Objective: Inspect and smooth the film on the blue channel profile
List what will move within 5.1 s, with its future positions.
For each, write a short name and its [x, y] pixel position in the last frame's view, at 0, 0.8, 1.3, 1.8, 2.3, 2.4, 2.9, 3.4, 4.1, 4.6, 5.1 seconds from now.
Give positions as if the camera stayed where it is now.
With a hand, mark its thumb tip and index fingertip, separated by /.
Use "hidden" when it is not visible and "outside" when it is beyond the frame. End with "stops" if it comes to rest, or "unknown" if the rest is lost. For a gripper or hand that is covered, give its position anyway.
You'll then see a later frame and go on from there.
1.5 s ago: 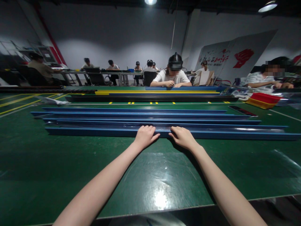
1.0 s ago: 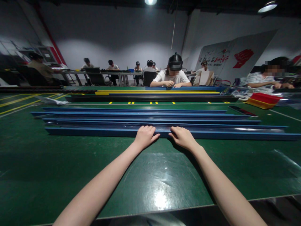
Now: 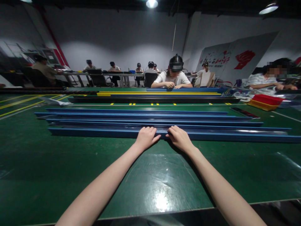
long blue channel profile with film: [172, 134] [178, 133] [186, 133] [186, 133] [190, 134] [193, 134] [196, 133] [196, 134] [200, 134] stops
right hand: [167, 135]/[168, 135] [172, 133]/[174, 135] [179, 134]/[180, 135] [168, 134]/[170, 135] [173, 134]/[176, 135] [176, 133]/[178, 135] [170, 135]/[174, 134] [168, 135]/[172, 135] [174, 134]/[177, 135] [170, 135]/[170, 133] [169, 136]/[168, 132]

